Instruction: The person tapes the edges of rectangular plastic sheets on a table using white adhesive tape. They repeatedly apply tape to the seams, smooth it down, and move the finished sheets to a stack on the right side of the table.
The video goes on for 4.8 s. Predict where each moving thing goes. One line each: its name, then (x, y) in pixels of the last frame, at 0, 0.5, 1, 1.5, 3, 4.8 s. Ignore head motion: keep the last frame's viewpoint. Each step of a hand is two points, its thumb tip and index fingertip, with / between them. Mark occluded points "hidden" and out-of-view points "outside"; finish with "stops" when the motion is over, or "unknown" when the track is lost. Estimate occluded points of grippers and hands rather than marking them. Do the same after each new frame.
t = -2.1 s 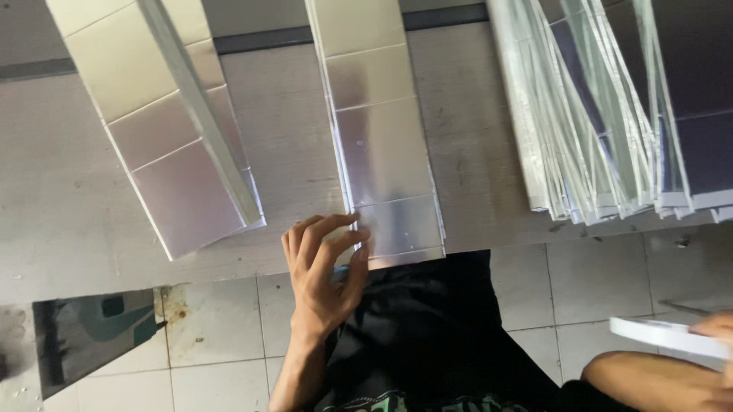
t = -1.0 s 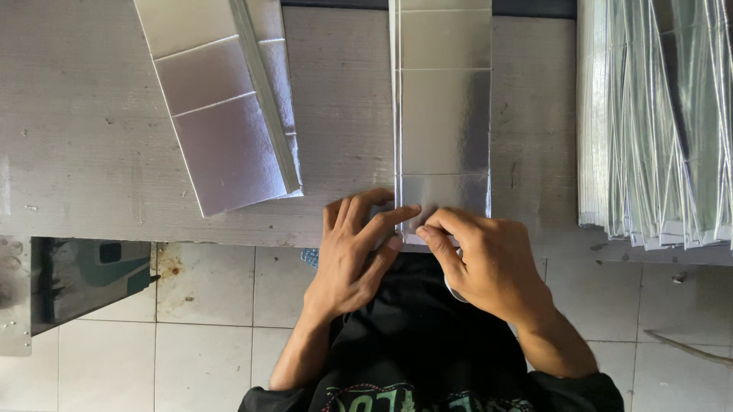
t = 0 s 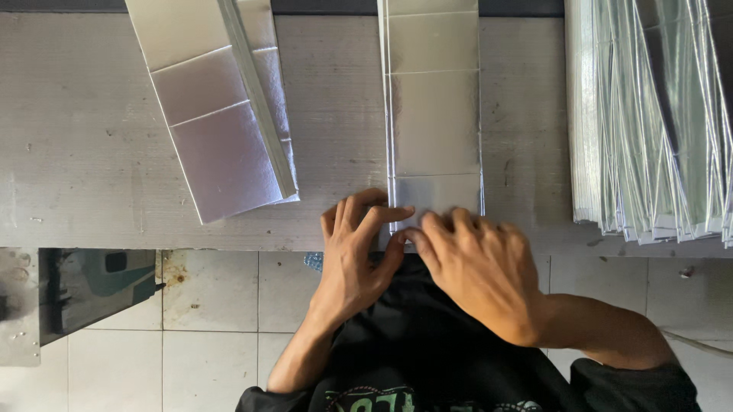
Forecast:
white tape roll: (492, 266) (511, 257) (507, 263) (505, 264) (542, 302) (722, 391)
left hand: (404, 242)/(412, 217) (406, 241)/(413, 217) (408, 241)/(413, 217) (436, 233)/(423, 220) (476, 253)/(495, 204) (421, 216)/(417, 194)
right hand: (417, 239)/(437, 230) (490, 238)/(503, 253) (474, 237)/(505, 254) (473, 236)/(503, 259) (542, 277)/(551, 292) outside/(710, 335)

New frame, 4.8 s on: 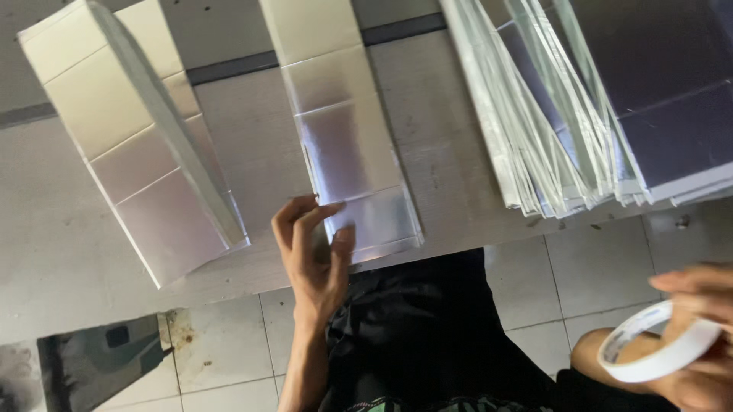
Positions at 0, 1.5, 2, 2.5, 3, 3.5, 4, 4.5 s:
white tape roll: (659, 341) hidden hidden hidden hidden (448, 254) (452, 266) (450, 268)
left hand: (345, 234)/(339, 215) (333, 266)/(350, 240) (335, 264)/(351, 242) (348, 264)/(352, 242) (346, 264)/(348, 244) (350, 261)/(352, 241) stops
right hand: (664, 387)/(640, 288) (358, 255)/(378, 269) (357, 257)/(378, 271) (361, 257)/(379, 267) (389, 255)/(412, 235) (426, 250)/(440, 256) (427, 248)/(445, 249) (419, 242)/(441, 249)

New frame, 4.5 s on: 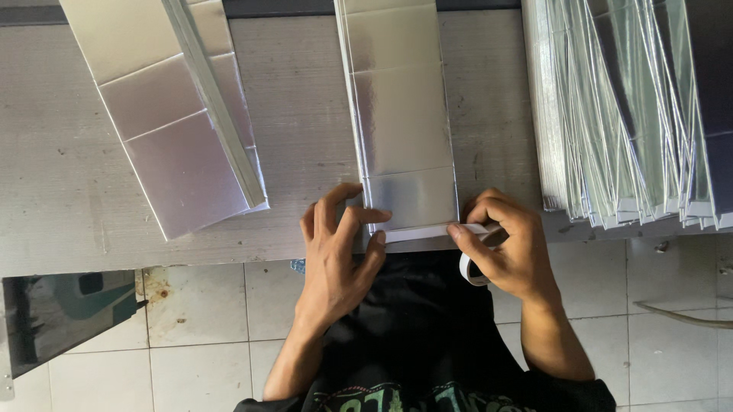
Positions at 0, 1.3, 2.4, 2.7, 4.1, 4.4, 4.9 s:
white tape roll: (479, 264) (478, 265) (480, 265) (480, 265) (506, 287) (505, 298) (492, 312)
creased silver sheet: (401, 92) (401, 92) (401, 92) (401, 92) (401, 92) (401, 92) (423, 95)
left hand: (381, 242)/(385, 224) (385, 235)/(397, 229) (385, 234)/(408, 223) (409, 235)/(410, 223) (459, 222)/(461, 171) (452, 256)/(462, 197) (480, 281)/(479, 245)
right hand: (451, 233)/(471, 243) (452, 229)/(467, 245) (453, 231)/(472, 246) (455, 232)/(470, 244) (547, 295)/(516, 289) (530, 298)/(510, 282) (487, 297)/(524, 296)

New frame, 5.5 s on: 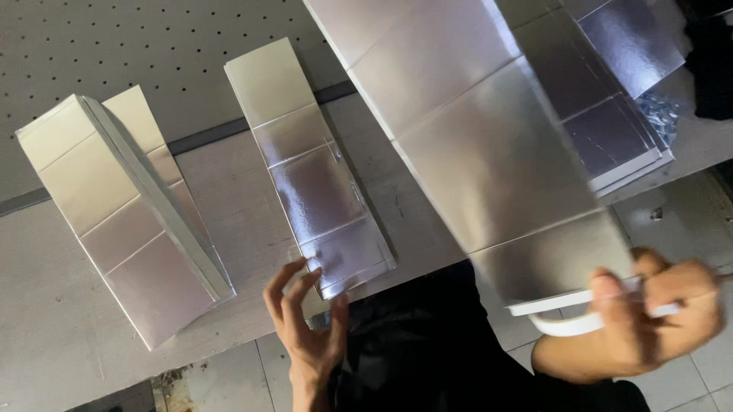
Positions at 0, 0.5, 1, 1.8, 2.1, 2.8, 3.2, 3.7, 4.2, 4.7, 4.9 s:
white tape roll: (569, 320) (633, 236) (659, 344) (386, 296) (364, 310) (375, 314) (364, 316) (368, 322) (396, 307) (388, 315) (390, 314)
creased silver sheet: (470, 128) (557, 84) (539, 80) (539, 80) (539, 80) (539, 80) (539, 80) hidden hidden hidden hidden
creased silver sheet: (307, 166) (307, 166) (307, 166) (300, 164) (281, 175) (274, 191) (271, 188) (273, 190) (272, 192) (278, 201) (278, 201)
left hand: (340, 300)/(317, 280) (335, 287)/(311, 258) (314, 310)/(288, 257) (320, 278)/(282, 234) (304, 292)/(264, 254) (307, 315)/(265, 282) (314, 309)/(276, 263) (302, 302)/(270, 264) (307, 321)/(271, 274) (331, 332)/(304, 299) (330, 338)/(300, 302)
right hand: (608, 285)/(652, 312) (666, 168)/(689, 196) (623, 330)/(685, 325) (378, 255)/(379, 258) (363, 291)/(373, 280) (373, 290)/(376, 287) (355, 332)/(360, 313) (361, 345)/(366, 319) (413, 352)/(399, 293) (380, 332)/(377, 318) (378, 324)/(376, 310)

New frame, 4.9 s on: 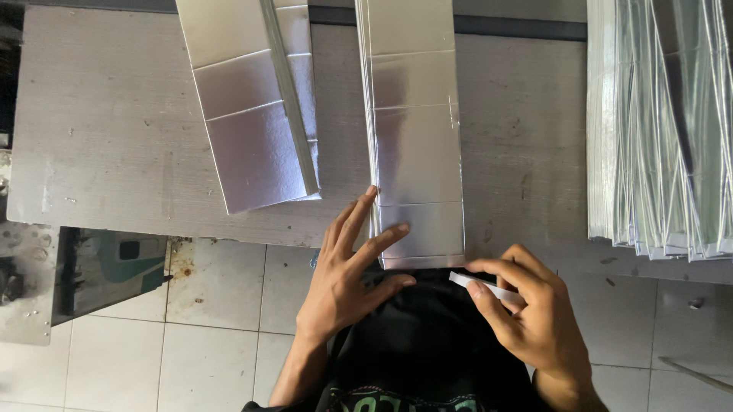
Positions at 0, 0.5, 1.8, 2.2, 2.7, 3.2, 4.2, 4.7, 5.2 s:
white tape roll: (488, 290) (463, 298) (500, 280) (493, 277) (484, 274) (492, 269) (483, 290) (499, 296) (520, 327)
left hand: (416, 283)/(404, 236) (415, 305)/(406, 243) (384, 270)/(398, 245) (386, 270)/(401, 248) (387, 270)/(403, 246) (387, 271)/(405, 246) (444, 262)/(481, 219) (459, 253)/(469, 210) (452, 276)/(468, 237)
right hand: (472, 293)/(469, 278) (432, 290)/(441, 294) (399, 262)/(410, 270) (426, 284)/(445, 252) (466, 263)/(472, 275) (457, 266)/(473, 272) (473, 259)/(464, 273) (508, 318)/(517, 322) (505, 306)/(525, 316)

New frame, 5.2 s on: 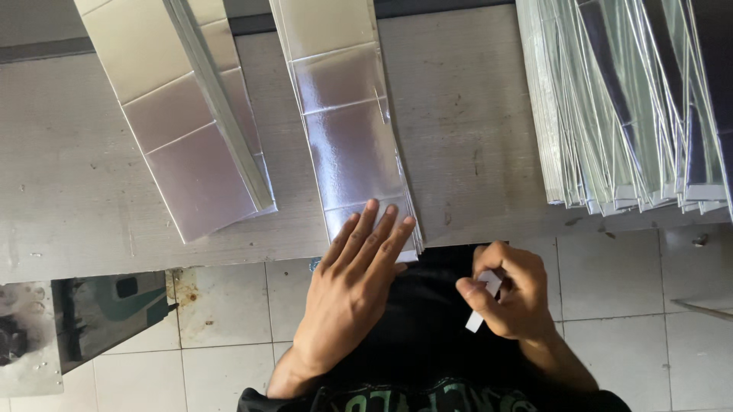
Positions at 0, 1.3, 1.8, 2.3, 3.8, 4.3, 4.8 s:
white tape roll: (481, 307) outside (586, 315) (383, 288) hidden (458, 258) (451, 253)
creased silver sheet: (346, 114) outside outside hidden hidden hidden hidden
left hand: (406, 267)/(410, 227) (386, 266)/(384, 255) (365, 269)/(342, 238) (357, 274)/(344, 246) (340, 272)/(344, 252) (337, 273)/(347, 251) (340, 272)/(351, 251)
right hand: (463, 288)/(485, 294) outside (597, 367)/(610, 256) (365, 283)/(376, 291) (346, 268)/(356, 260) (425, 264)/(438, 260) (406, 258)/(452, 269)

